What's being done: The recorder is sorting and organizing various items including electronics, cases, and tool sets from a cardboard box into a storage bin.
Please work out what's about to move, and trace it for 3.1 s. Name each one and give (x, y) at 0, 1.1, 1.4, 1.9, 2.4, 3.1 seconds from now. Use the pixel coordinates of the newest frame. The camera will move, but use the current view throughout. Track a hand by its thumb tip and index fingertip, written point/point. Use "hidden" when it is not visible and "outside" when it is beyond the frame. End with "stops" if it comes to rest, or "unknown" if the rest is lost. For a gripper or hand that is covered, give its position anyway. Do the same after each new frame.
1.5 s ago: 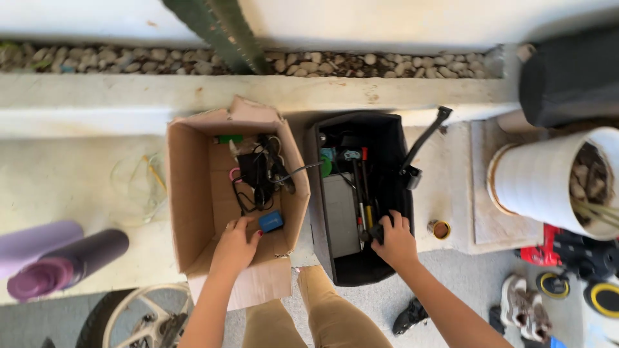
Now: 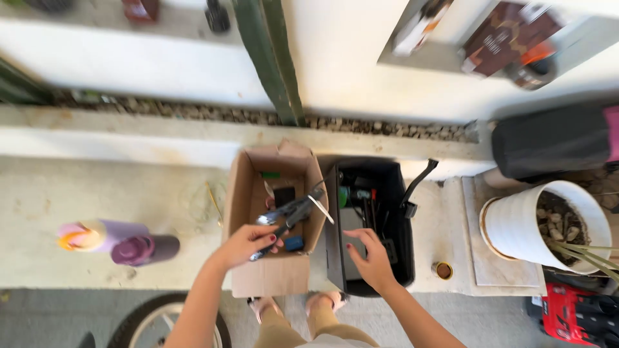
black strap: (290, 213) (308, 182) (317, 182) (362, 145) (339, 176) (308, 213)
left hand: (274, 237)/(285, 232) (252, 230)/(270, 223) (255, 224)/(273, 224) (255, 199)/(267, 184) (284, 338)/(218, 176) (265, 210)/(262, 195)
right hand: (348, 245)/(347, 231) (337, 212)/(328, 198) (336, 228)/(317, 188) (378, 156)/(355, 160) (373, 182)/(357, 196) (343, 239)/(341, 225)

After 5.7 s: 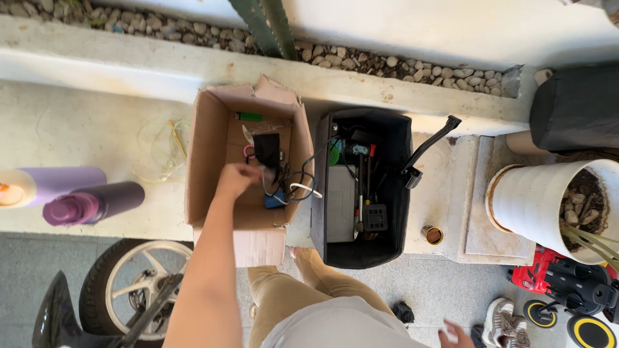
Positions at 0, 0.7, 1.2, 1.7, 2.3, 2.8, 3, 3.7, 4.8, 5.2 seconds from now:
black drawstring pouch: (267, 149) (267, 149) (262, 142) (273, 161) (246, 240) (241, 249) (221, 268) (334, 230) (300, 300) (365, 307)
silver wristwatch: hidden hidden hidden hidden hidden hidden hidden (227, 281) (229, 339) outside
left hand: (259, 181)/(254, 174) (305, 185)/(308, 179) (276, 163)/(276, 148) (267, 156)/(266, 144) (237, 238)/(259, 221) (234, 250)/(250, 237) (203, 233)/(250, 228) (198, 240)/(261, 243) outside/(254, 302) outside/(211, 318)
right hand: (439, 321)/(444, 310) (408, 262)/(414, 249) unknown

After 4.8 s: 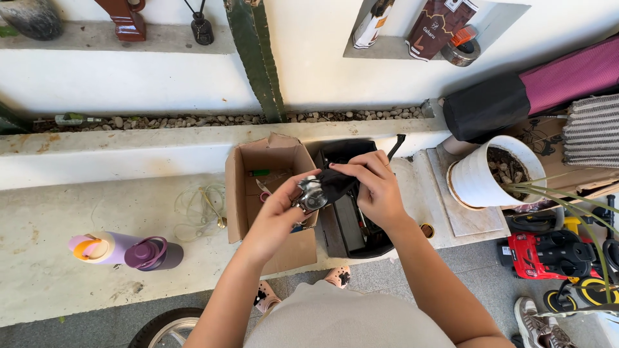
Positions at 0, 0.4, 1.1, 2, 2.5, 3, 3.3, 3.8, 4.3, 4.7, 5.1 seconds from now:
black drawstring pouch: (335, 184) (364, 186) (310, 225) (317, 219) (295, 203) (310, 195) (312, 194) (312, 197) (303, 202) (291, 200) (251, 230)
silver wristwatch: (311, 193) (301, 201) (299, 189) (306, 187) (334, 165) (320, 179) (326, 178) (316, 189) hidden hidden hidden
left hand: (304, 214)/(318, 172) (292, 221)/(305, 174) (290, 189)/(298, 177) (263, 224)/(269, 218) (292, 208)/(299, 193) (307, 199)/(311, 182) (303, 197)/(310, 179) (303, 199)/(311, 180) (284, 203)/(294, 183) (265, 197)/(273, 174) (227, 216)/(233, 205)
right hand: (363, 180)/(337, 167) (373, 175)/(348, 163) (305, 203)/(295, 197) (313, 191)/(303, 190) (340, 170)/(333, 161) (315, 191)/(320, 177) (324, 187)/(328, 174) (328, 197)/(326, 181) (336, 188)/(333, 176) (320, 182)/(320, 171) (380, 129)/(391, 121)

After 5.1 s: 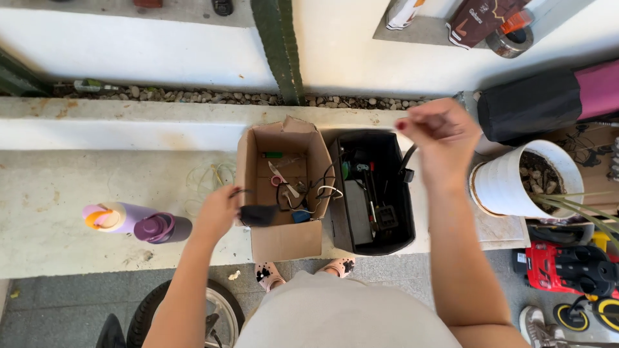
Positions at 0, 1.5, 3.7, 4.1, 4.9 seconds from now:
black drawstring pouch: (257, 215) (241, 160) stops
white plastic blade-shaped piece: (276, 171) (276, 171) (388, 170) hidden hidden
short black cord: (279, 196) (279, 196) (279, 196) (282, 189) (288, 174)
left hand: (234, 199)/(240, 188) (292, 177)/(292, 170) (385, 182)/(386, 178) (304, 166)/(304, 163) (288, 171)/(285, 171)
right hand: (402, 123)/(415, 115) (445, 258)/(443, 245) (389, 193)/(389, 175) unknown

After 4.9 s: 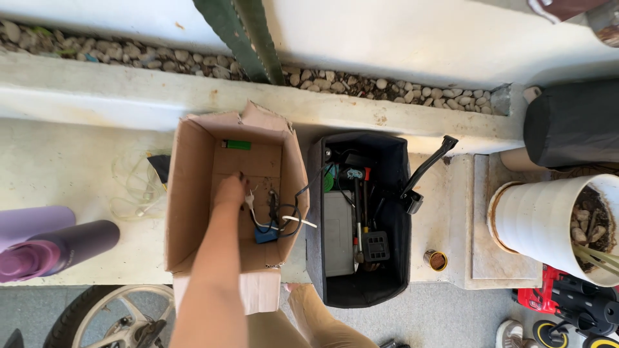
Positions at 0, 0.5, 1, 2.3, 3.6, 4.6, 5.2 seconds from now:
short black cord: (242, 189) (268, 224) (373, 263) (463, 150) (471, 140) stops
small blue box: (266, 233) (266, 233) (266, 233) (266, 233) hidden (256, 325) (301, 318)
left hand: (244, 182)/(241, 180) (267, 221)/(281, 201) (352, 248)/(351, 245) (311, 302)/(295, 283) (263, 236)/(248, 231) (204, 323)/(235, 314) (261, 313)/(289, 313)

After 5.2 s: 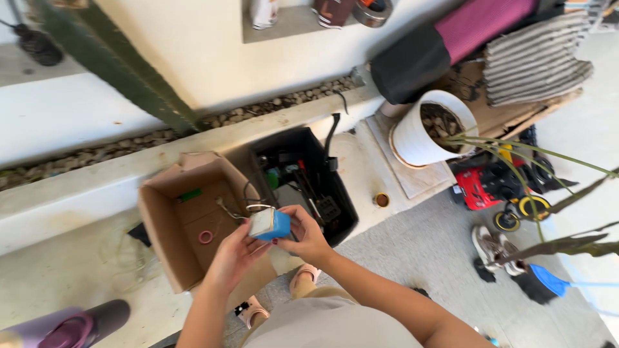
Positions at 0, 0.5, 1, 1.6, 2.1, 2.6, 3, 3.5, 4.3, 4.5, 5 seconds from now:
small blue box: (270, 224) (338, 200) (303, 181) (305, 161) stops
long black cable: (248, 191) (228, 201) (227, 209) (234, 194) (180, 145) (257, 92) (296, 145) (278, 166) (386, 167) (392, 174) (383, 176)
short white cable: (258, 206) (258, 206) (258, 206) (258, 206) (258, 206) (258, 206) (258, 206) (258, 206) (258, 206) (228, 200) (248, 211)
left hand: (241, 222)/(260, 222) (206, 226)/(224, 225) (215, 244)/(228, 245) (205, 215)/(222, 223) (10, 239)/(44, 248) (271, 200)/(249, 160) (217, 195)/(225, 203) (253, 170)/(263, 185) (240, 219)/(222, 216) (246, 214)/(227, 209) (258, 232)/(256, 232)
right hand: (278, 242)/(282, 214) (340, 203)/(351, 187) (303, 183)/(308, 169) (272, 195)/(259, 175) (309, 98)/(290, 104) (276, 36)/(244, 91) (337, 76)/(332, 57) (242, 214)/(240, 168) (363, 165)/(364, 174) (370, 168)/(377, 184) (364, 173)/(373, 187)

